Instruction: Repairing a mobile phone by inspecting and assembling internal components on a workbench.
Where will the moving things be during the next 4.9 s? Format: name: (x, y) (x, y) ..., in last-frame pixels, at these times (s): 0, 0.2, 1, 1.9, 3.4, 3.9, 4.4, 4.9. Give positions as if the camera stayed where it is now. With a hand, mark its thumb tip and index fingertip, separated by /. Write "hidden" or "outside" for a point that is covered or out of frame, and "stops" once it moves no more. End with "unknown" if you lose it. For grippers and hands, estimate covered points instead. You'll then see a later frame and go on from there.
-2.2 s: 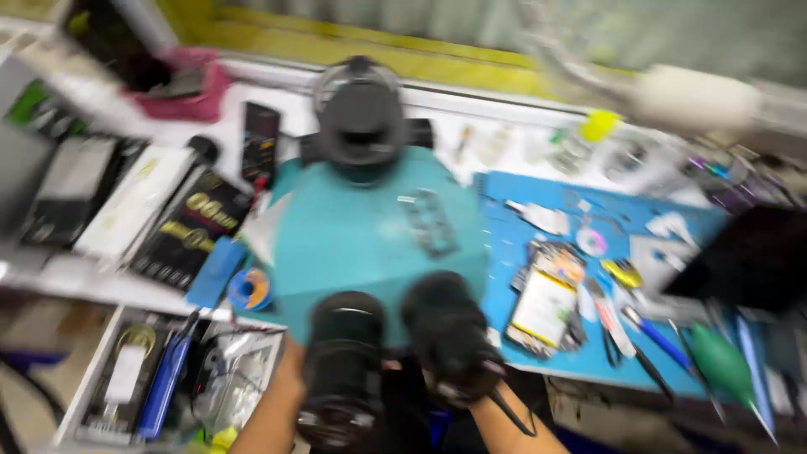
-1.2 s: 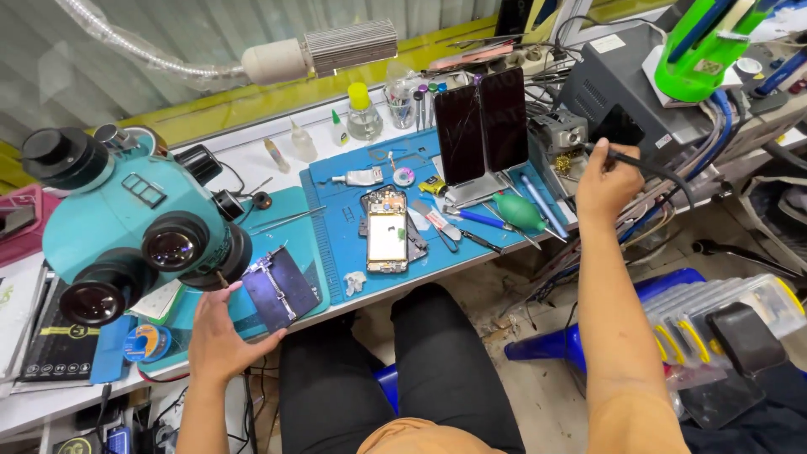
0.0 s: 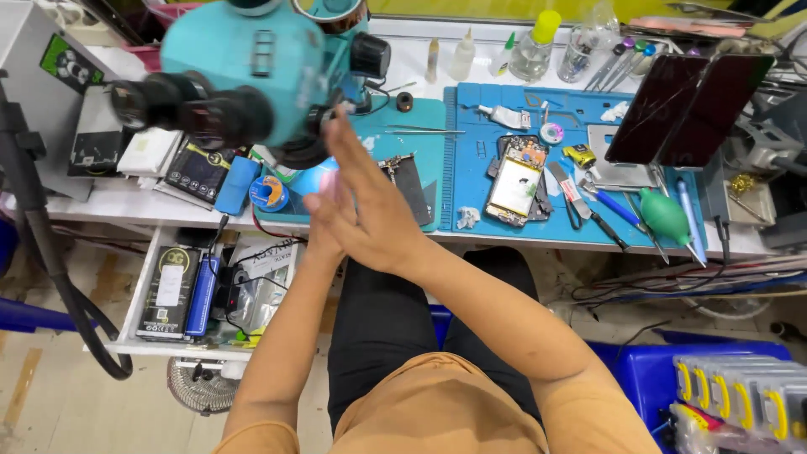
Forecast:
teal stereo microscope: (246, 63) (196, 51) stops
black circuit board holder: (403, 189) (403, 190) (360, 180) (366, 178) (356, 181) stops
small circuit board: (392, 163) (392, 163) (381, 172) (384, 172) (464, 209) (470, 212) (487, 215) (552, 236)
green rubber air blower: (664, 216) (664, 216) (664, 216) (664, 216) (664, 216) (654, 202) (692, 209) (636, 245)
left hand: (333, 188)/(318, 183) (306, 231)/(299, 185) (343, 189)/(357, 156) (367, 177)/(343, 171) (441, 205)/(450, 206) (463, 214)/(467, 201) (482, 211)/(489, 194) (544, 231)/(555, 217)
right hand: (314, 199)/(330, 129) (307, 230)/(302, 191) (432, 180)/(428, 175) (445, 266)/(442, 260) (457, 220)/(472, 183) (655, 185)/(687, 175) (684, 216)/(717, 197) (764, 228)/(649, 237)

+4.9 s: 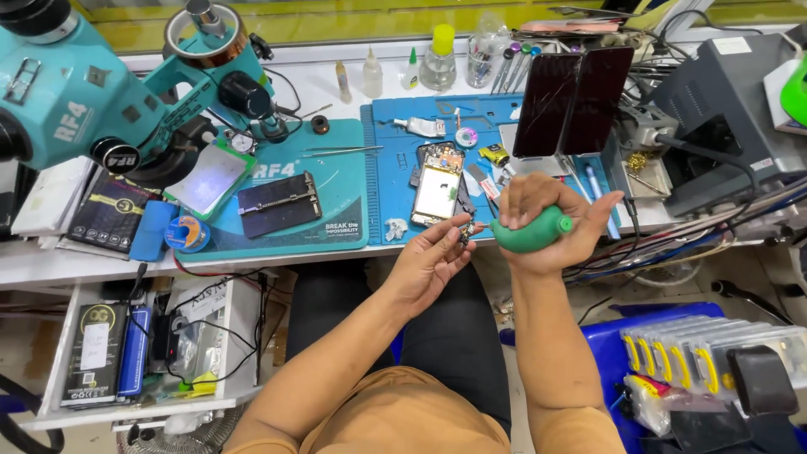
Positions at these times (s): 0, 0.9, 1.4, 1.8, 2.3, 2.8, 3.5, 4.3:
small circuit board: (465, 232) (393, 175) (395, 179) (394, 179) (400, 187) (422, 201) (441, 210) (439, 215)
green rubber air blower: (531, 231) (573, 190) (581, 201) stops
left hand: (456, 229)/(467, 214) (388, 179)/(389, 159) (388, 181)/(387, 161) (390, 187)/(389, 169) (389, 189)/(394, 177) (419, 204)/(422, 194) (436, 213)/(441, 205) (436, 214)/(441, 213)
right hand: (619, 200)/(531, 222) (553, 182)/(578, 184) (491, 180)/(492, 177) (437, 172)/(436, 171) (407, 189)/(412, 173) (424, 201)/(427, 197) (449, 213)/(446, 202) (445, 217)/(446, 215)

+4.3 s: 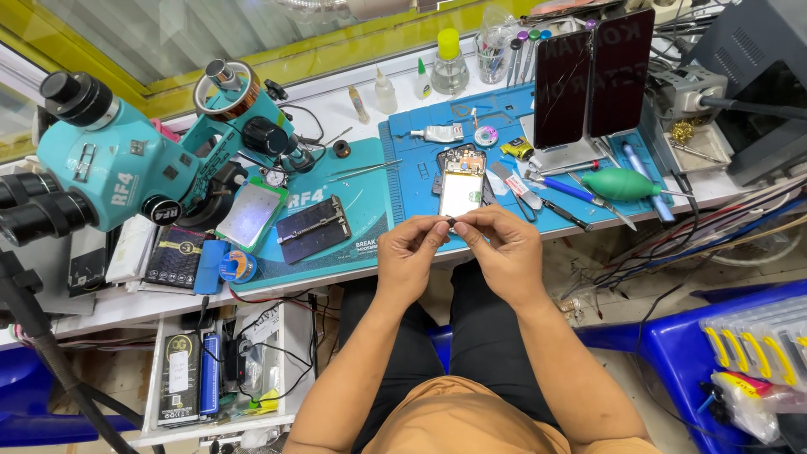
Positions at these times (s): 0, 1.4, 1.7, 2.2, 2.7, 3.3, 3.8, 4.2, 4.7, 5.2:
small circuit board: (450, 222) (457, 221) (461, 220) (458, 222) (469, 229) (459, 228) (464, 241) (464, 243) (465, 245) (547, 240)
left hand: (447, 222)/(453, 219) (453, 232)/(440, 205) (460, 237)/(450, 211) (461, 236)/(450, 212) (466, 238)/(466, 217) (451, 224)/(452, 217) (457, 246)/(458, 232) (452, 250)/(460, 242) (456, 251)/(461, 238) (459, 207)/(433, 179)
right hand: (457, 223)/(457, 222) (472, 215)/(469, 215) (472, 213)/(467, 214) (463, 224)/(464, 220) (462, 230)/(468, 230) (466, 232)/(463, 224) (469, 242)/(470, 219) (467, 243)/(461, 236) (470, 245)/(464, 249) (549, 243)/(557, 241)

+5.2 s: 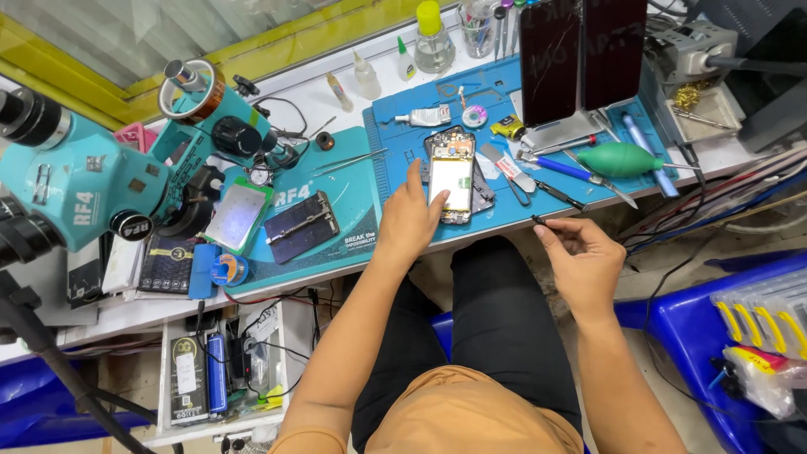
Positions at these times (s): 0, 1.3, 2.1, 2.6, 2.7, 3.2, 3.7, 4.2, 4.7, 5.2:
small circuit board: (540, 222) hidden (425, 182) (420, 183) (420, 184) (414, 200) (419, 206) (417, 206) (409, 199) (413, 195)
opened phone with exposed battery: (451, 178) (361, 163) (357, 161) (358, 164) (357, 164) (357, 166) (365, 168) (363, 167) (358, 167) (356, 167)
left hand: (445, 192)/(417, 165) (365, 175)/(358, 168) (388, 183)/(359, 167) (387, 184)/(357, 169) (393, 187)/(358, 170) (410, 196)/(350, 163) (415, 202)/(350, 164) (412, 201)/(348, 163) (409, 199)/(346, 164) (407, 196)/(344, 163)
right hand: (542, 225)/(550, 222) (418, 225)/(418, 230) (419, 189)/(432, 178) (419, 189)/(434, 182) (419, 192)/(433, 183) (415, 197)/(418, 194) (423, 196)/(421, 196) (420, 199)/(418, 199) (411, 194)/(411, 195) (415, 201)/(412, 193)

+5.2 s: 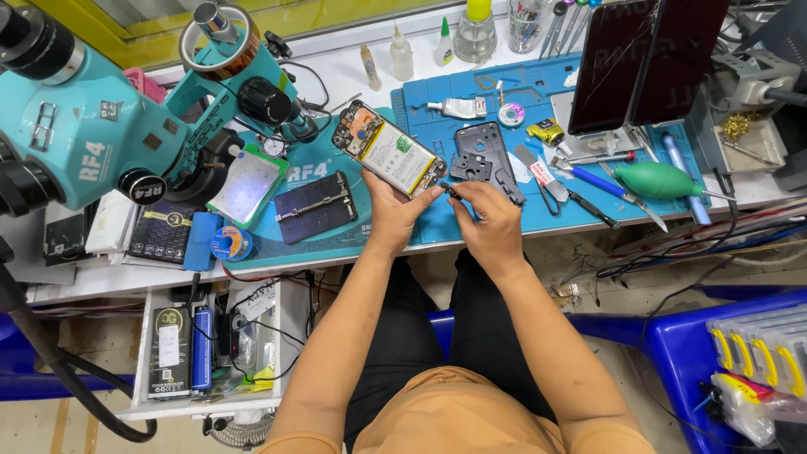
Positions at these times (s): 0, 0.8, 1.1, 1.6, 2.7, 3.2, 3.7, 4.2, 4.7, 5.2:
opened phone with exposed battery: (390, 151) (388, 153) (387, 153) (388, 153) (411, 154) (416, 156) (427, 162) stops
left hand: (439, 190)/(375, 145) (439, 188)/(372, 149) (439, 187)/(372, 148) (437, 183)/(375, 144) (445, 188)/(443, 181) (444, 191)/(443, 188) (443, 186)/(446, 188) stops
right hand: (451, 196)/(451, 188) (450, 197)/(451, 188) (446, 202)/(446, 194) (453, 200)/(449, 188) (455, 197)/(451, 190) (455, 192)/(455, 183) (468, 184)/(458, 177) (458, 189)/(448, 179) (469, 187)/(466, 174) (465, 186)/(459, 180)

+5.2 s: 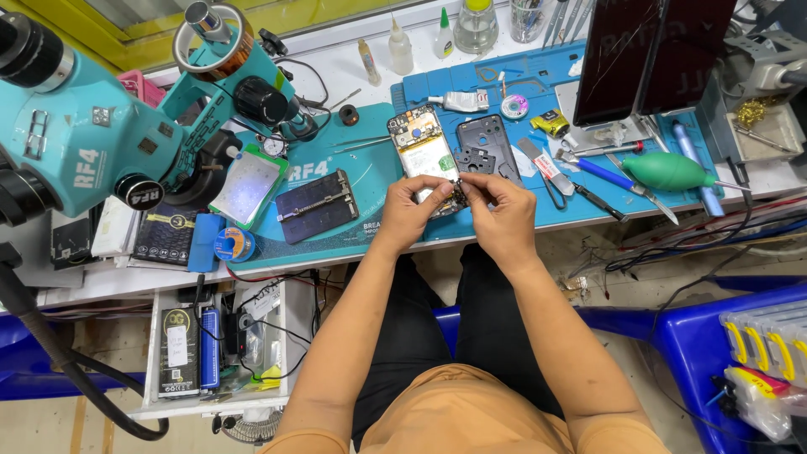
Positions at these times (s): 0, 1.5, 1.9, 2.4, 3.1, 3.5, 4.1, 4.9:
opened phone with exposed battery: (426, 158) (427, 158) (423, 156) (421, 157) (422, 156) (421, 156) (422, 154) (408, 150)
left hand: (452, 185)/(453, 183) (452, 183)/(454, 180) (451, 182)/(452, 178) (450, 182)/(449, 178) (451, 185)/(451, 181) (453, 187)/(450, 179) (452, 187)/(448, 168) (429, 171)/(428, 142)
right hand: (467, 181)/(460, 175) (467, 186)/(460, 176) (464, 183)/(461, 172) (462, 182)/(456, 174) (459, 184)/(458, 176) (457, 188)/(454, 182) (461, 186)/(459, 183) (477, 192)/(479, 183)

